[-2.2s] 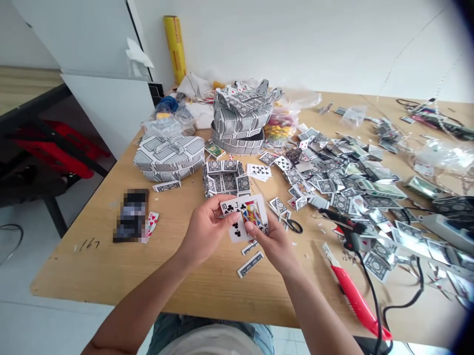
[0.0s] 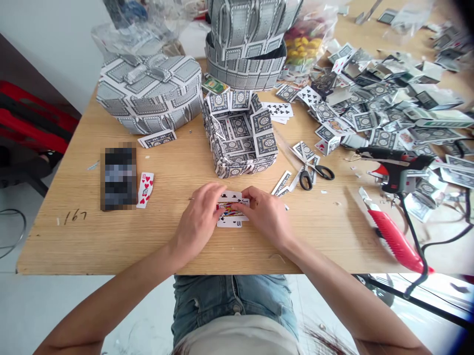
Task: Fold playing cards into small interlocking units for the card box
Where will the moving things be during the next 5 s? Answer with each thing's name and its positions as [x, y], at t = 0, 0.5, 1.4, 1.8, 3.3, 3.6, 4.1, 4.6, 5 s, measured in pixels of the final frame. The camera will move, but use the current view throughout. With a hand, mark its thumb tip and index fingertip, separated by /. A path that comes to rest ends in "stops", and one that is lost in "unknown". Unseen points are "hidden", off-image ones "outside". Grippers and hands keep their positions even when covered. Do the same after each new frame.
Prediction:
left hand: [221, 205]/[226, 190] [211, 218]/[226, 209] [216, 220]/[225, 208] [211, 222]/[218, 218] [221, 216]/[217, 219] [222, 217]/[219, 220] [217, 216]/[213, 213] [215, 215]/[216, 194] [216, 216]/[215, 196]
right hand: [235, 203]/[241, 200] [235, 203]/[242, 197] [244, 223]/[237, 224] [242, 226]/[237, 232] [238, 216]/[236, 221] [238, 216]/[237, 223] [237, 214]/[242, 217] [238, 212]/[237, 206] [246, 206]/[229, 195]

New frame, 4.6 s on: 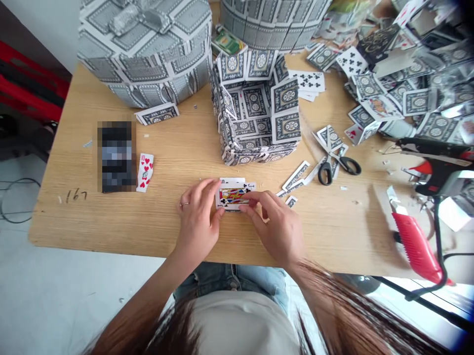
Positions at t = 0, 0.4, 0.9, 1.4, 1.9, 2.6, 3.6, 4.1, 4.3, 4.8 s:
pair of playing cards (jack and ten of clubs): [234, 195] [233, 194] [233, 196] [232, 196] [232, 196] [232, 196] [195, 222] [136, 212] [178, 207] [247, 207]
left hand: [218, 206]/[221, 183] [219, 207]/[220, 186] [221, 210]/[228, 193] [224, 210]/[228, 194] [227, 209]/[227, 195] [224, 209]/[227, 197] [185, 221]/[180, 213] [126, 212]/[105, 189] [167, 198]/[157, 174] [247, 192]/[254, 187]
right hand: [243, 205]/[243, 198] [253, 199]/[235, 185] [251, 215]/[233, 199] [238, 215]/[231, 197] [241, 213]/[232, 198] [240, 210]/[233, 197] [227, 262]/[238, 228] [144, 274]/[149, 227] [209, 250]/[194, 242] [266, 231]/[251, 220]

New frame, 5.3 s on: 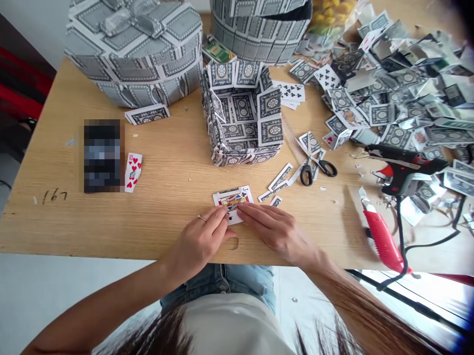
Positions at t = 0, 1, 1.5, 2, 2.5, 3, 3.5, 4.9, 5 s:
left hand: [232, 230]/[234, 222] [226, 218]/[228, 218] [223, 212]/[215, 215] [218, 214]/[234, 196] [220, 212]/[233, 196] [225, 208]/[207, 179] [229, 200]/[228, 182] [233, 199]/[230, 195] [233, 199]/[231, 195]
right hand: [254, 226]/[237, 215] [246, 212]/[240, 214] [245, 207]/[248, 200] [244, 207]/[244, 187] [243, 207]/[237, 193] [230, 211]/[240, 189] [253, 195]/[240, 192] [243, 195]/[239, 193] [244, 193]/[240, 195]

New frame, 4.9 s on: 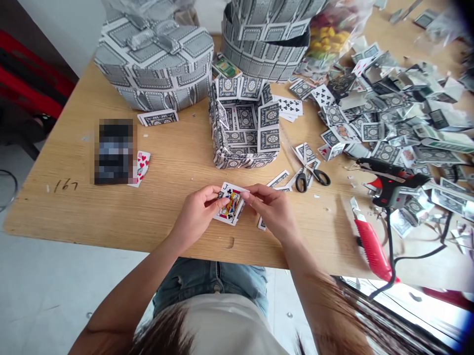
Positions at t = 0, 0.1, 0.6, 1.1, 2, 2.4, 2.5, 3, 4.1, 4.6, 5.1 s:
left hand: [231, 198]/[229, 195] [231, 198]/[230, 195] [231, 196]/[228, 193] [216, 211]/[222, 206] [216, 214]/[225, 205] [220, 219]/[223, 207] [224, 225]/[223, 206] [219, 218]/[223, 212] [217, 217]/[225, 211] [216, 218]/[223, 212] [218, 213]/[226, 206]
right hand: [241, 194]/[237, 193] [241, 193]/[238, 195] [242, 192]/[239, 197] [237, 194]/[239, 198] [240, 222]/[233, 217] [241, 226]/[226, 219] [242, 225]/[230, 217] [244, 225]/[235, 213] [230, 206]/[221, 201] [225, 200]/[217, 193] [236, 198]/[243, 190]

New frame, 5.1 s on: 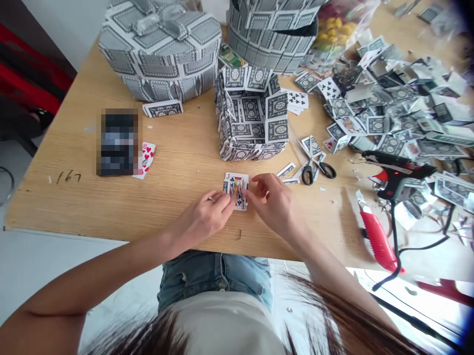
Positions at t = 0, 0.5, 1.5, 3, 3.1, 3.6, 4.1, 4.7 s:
left hand: [226, 204]/[234, 198] [230, 203]/[241, 196] [228, 200]/[233, 196] [227, 201]/[228, 201] [226, 200]/[228, 201] [228, 199]/[223, 199] [221, 196]/[220, 187] [221, 196]/[222, 189]
right hand: [245, 190]/[251, 181] [248, 193]/[249, 197] [245, 210]/[242, 191] [247, 208]/[241, 207] [247, 206]/[241, 207] [246, 200]/[243, 204] [244, 200]/[252, 192] [236, 196]/[255, 193]

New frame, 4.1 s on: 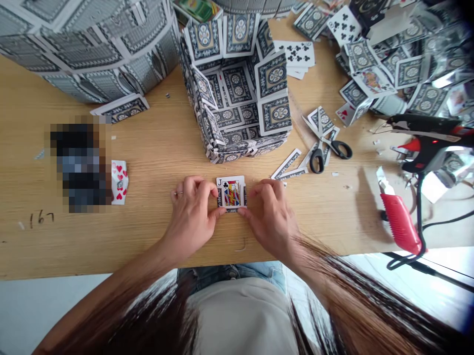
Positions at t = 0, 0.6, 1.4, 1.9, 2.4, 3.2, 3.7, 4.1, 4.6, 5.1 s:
pair of playing cards (jack and ten of clubs): [231, 193] [230, 192] [238, 199] [241, 230] [235, 211] [234, 207] [234, 203] stops
left hand: [216, 206]/[212, 197] [216, 206]/[216, 198] [224, 211]/[220, 192] [232, 213]/[247, 190] [226, 237]/[234, 225] [221, 221]/[225, 223] [223, 215]/[218, 216] [221, 212]/[215, 219] [216, 215]/[245, 200] [215, 214]/[243, 203]
right hand: [242, 207]/[250, 197] [233, 204]/[254, 197] [230, 217]/[247, 190] [277, 232]/[259, 218] [257, 230]/[237, 226] [248, 229]/[242, 222] [244, 215]/[246, 221] [244, 212]/[255, 213] [243, 211]/[255, 212] [241, 210]/[246, 203]

